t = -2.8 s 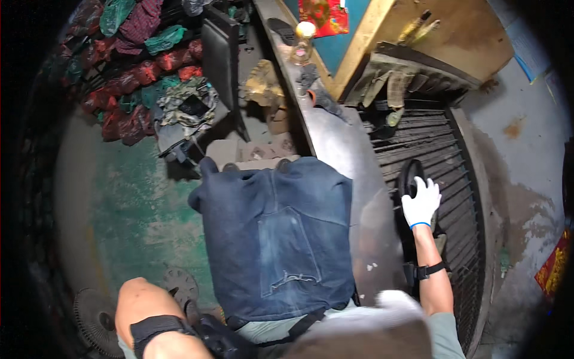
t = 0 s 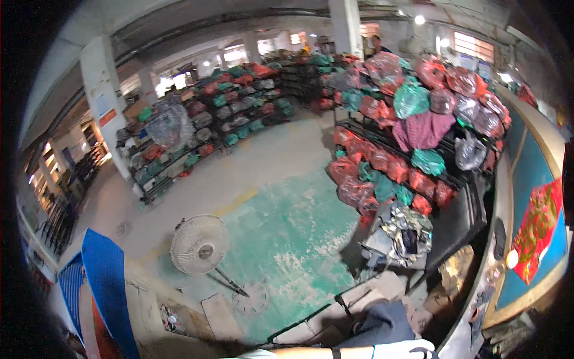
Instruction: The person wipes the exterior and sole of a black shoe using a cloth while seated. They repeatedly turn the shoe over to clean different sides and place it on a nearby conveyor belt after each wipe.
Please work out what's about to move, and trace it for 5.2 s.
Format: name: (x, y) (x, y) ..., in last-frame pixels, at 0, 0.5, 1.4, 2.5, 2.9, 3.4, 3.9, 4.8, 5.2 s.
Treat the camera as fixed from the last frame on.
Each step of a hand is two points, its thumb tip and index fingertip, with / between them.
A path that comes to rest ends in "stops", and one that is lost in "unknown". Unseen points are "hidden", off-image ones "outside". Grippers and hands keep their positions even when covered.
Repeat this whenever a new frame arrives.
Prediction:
black leather shoe upper on a last: hidden outside outside outside (413, 356) outside outside (416, 358) outside
black rubber sole: hidden outside (427, 355) outside outside outside outside outside outside
left hand: outside/(435, 354) outside/(421, 358) (436, 350)/(452, 345) outside outside outside outside outside outside
right hand: outside outside outside outside outside/(432, 355) outside outside outside outside

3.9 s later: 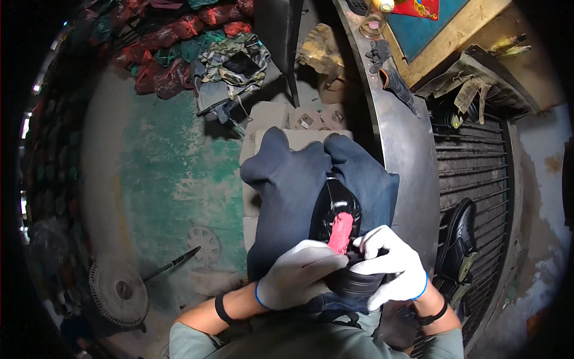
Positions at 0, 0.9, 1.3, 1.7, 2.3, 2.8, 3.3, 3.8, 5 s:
black leather shoe upper on a last: (338, 220) (343, 200) (346, 241) (354, 240) (355, 230) (321, 254) (318, 255) (340, 228) (342, 223)
black rubber sole: (353, 279) (340, 236) (326, 264) (329, 239) (331, 231) (307, 218) (313, 203) (313, 192) (314, 223)
left hand: (332, 286)/(343, 258) (346, 254)/(320, 229) (363, 305)/(323, 255) (350, 264)/(345, 219) (361, 228)/(337, 174) (326, 265)/(314, 207) (301, 245)/(300, 193) (339, 204)/(325, 170) (316, 189)/(319, 170)
right hand: (362, 310)/(356, 272) (351, 249)/(374, 221) (406, 279)/(381, 237) (390, 257)/(355, 235) (365, 292)/(363, 232) (316, 277)/(346, 196) (322, 251)/(348, 171) (335, 291)/(360, 214) (353, 270)/(354, 206)

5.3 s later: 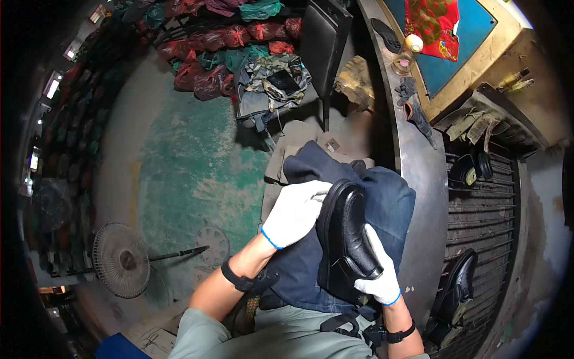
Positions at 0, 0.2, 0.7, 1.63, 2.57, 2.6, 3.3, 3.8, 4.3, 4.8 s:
black leather shoe upper on a last: (352, 242) (347, 248) (345, 252) (362, 255) (451, 238) (455, 241) (474, 251) stops
black rubber sole: (325, 238) (324, 217) (320, 216) (335, 253) (435, 224) (441, 227) (457, 235) (466, 240) stops
black leather shoe upper on a last: (464, 171) (464, 171) (464, 171) (464, 171) (464, 171) (464, 171) (464, 171) (464, 171) (484, 201) (471, 229)
black rubber sole: (483, 164) (483, 164) (483, 164) (483, 164) (483, 164) (483, 164) (480, 174) (388, 250) (388, 248) (409, 201)
left hand: (323, 206)/(334, 193) (343, 229)/(335, 196) (342, 234)/(331, 193) (345, 185)/(355, 177) (398, 223)/(406, 234) (408, 230)/(412, 242) (394, 235)/(399, 227) (377, 245)/(374, 217) (380, 219)/(387, 201) (417, 191)/(427, 150)
right hand: (355, 286)/(365, 230) (340, 302)/(369, 239) (346, 313)/(365, 236) (375, 294)/(366, 240) (445, 262)/(452, 239) (453, 261)/(455, 243) (473, 184)/(476, 175) (454, 187)/(474, 194) (478, 219)/(473, 207) (445, 275)/(436, 238)

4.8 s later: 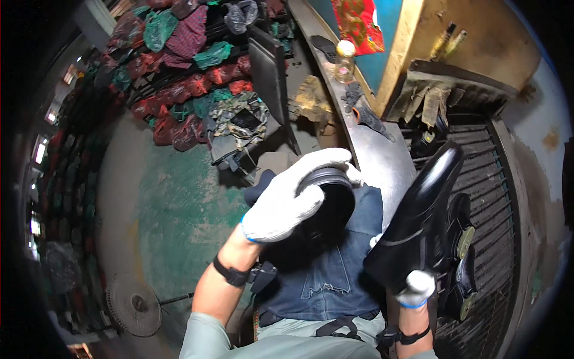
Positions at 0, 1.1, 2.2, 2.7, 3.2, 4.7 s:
black leather shoe upper on a last: (417, 220) (333, 248) (320, 238) (318, 216) (315, 232) (315, 239)
black rubber sole: (323, 211) (299, 201) (303, 197) (332, 248) (330, 272) (300, 272)
left hand: (331, 199)/(345, 155) (297, 203)/(329, 167) (314, 251)/(329, 173) (333, 308)/(346, 297) (330, 308)/(342, 294) (337, 283)/(286, 235)
right hand: (416, 271)/(404, 234) (334, 305)/(366, 247) (323, 282)/(345, 232) (351, 212)/(338, 198) (345, 303)/(328, 286) (353, 279)/(349, 246)

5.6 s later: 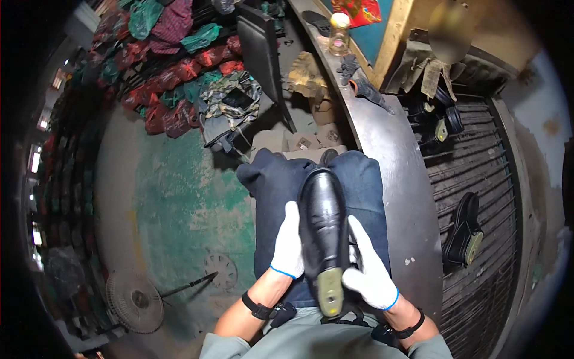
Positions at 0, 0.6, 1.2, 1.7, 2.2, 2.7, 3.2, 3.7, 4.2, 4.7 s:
black leather shoe upper on a last: (325, 235) (316, 239) (343, 242) (401, 245) (462, 207) stops
black rubber sole: (302, 229) (322, 181) (312, 243) (371, 238) (447, 208) stops
black leather shoe upper on a last: (435, 136) (435, 136) (435, 136) (435, 136) (435, 136) (435, 136) (441, 144) (445, 191) (400, 194) (350, 207)
black rubber sole: (453, 120) (453, 120) (453, 120) (453, 120) (453, 120) (408, 189) (343, 234) (361, 224) (330, 165) (317, 144)
left hand: (290, 206)/(319, 203) (291, 215)/(314, 206) (303, 180)/(323, 170) (354, 183)/(358, 179) (323, 204)/(332, 201) (365, 212)/(363, 179) (330, 209)/(326, 183) (339, 195)/(359, 174) (314, 142)/(338, 113) (303, 157)/(343, 122)
right hand: (340, 270)/(353, 220) (334, 214)/(338, 175) (360, 289)/(353, 222) (425, 269)/(409, 220) (462, 158)/(465, 153) (405, 230)/(416, 210) (435, 138)/(449, 138) (456, 210)/(432, 189) (380, 268)/(413, 195) (344, 272)/(377, 211)

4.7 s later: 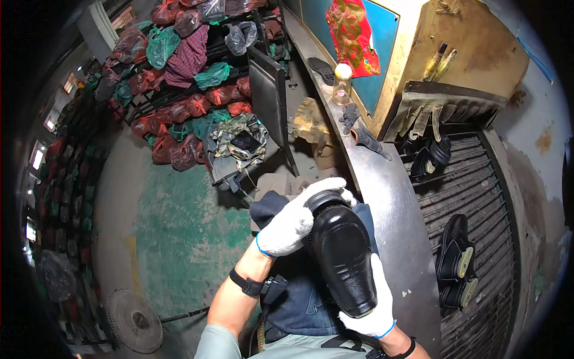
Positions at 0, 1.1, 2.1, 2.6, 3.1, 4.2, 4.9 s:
black leather shoe upper on a last: (345, 258) (332, 252) (326, 238) (326, 225) (329, 221) (355, 262) (345, 266)
black rubber sole: (318, 208) (334, 234) (341, 280) (328, 238) (331, 250) (323, 255) (321, 269)
left hand: (306, 220)/(342, 182) (341, 315)/(364, 300) (335, 298)/(336, 275) (326, 258)/(310, 235) (337, 264)/(318, 244) (356, 308)/(344, 265) (316, 246)/(307, 215)
right hand: (339, 314)/(371, 260) (357, 268)/(361, 208) (353, 307)/(340, 280) (343, 260)/(347, 233) (342, 263)/(353, 236) (383, 263)/(355, 255) (369, 293)/(349, 255)

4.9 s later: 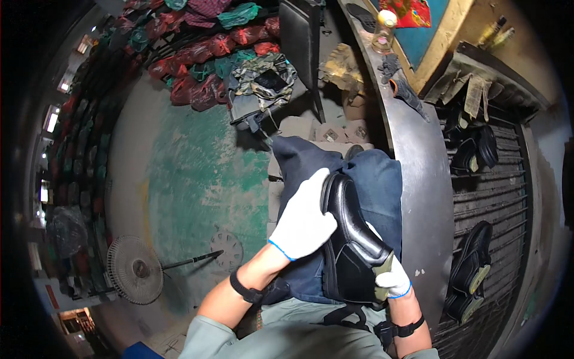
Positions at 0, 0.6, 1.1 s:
black leather shoe upper on a last: (358, 244) (343, 259) (315, 259)
black rubber sole: (329, 242) (325, 204) (323, 218)
left hand: (329, 212)/(326, 173) (335, 248)/(331, 192) (304, 214)/(307, 207)
right hand: (377, 283)/(365, 229) (358, 310)/(380, 221) (312, 298)/(326, 250)

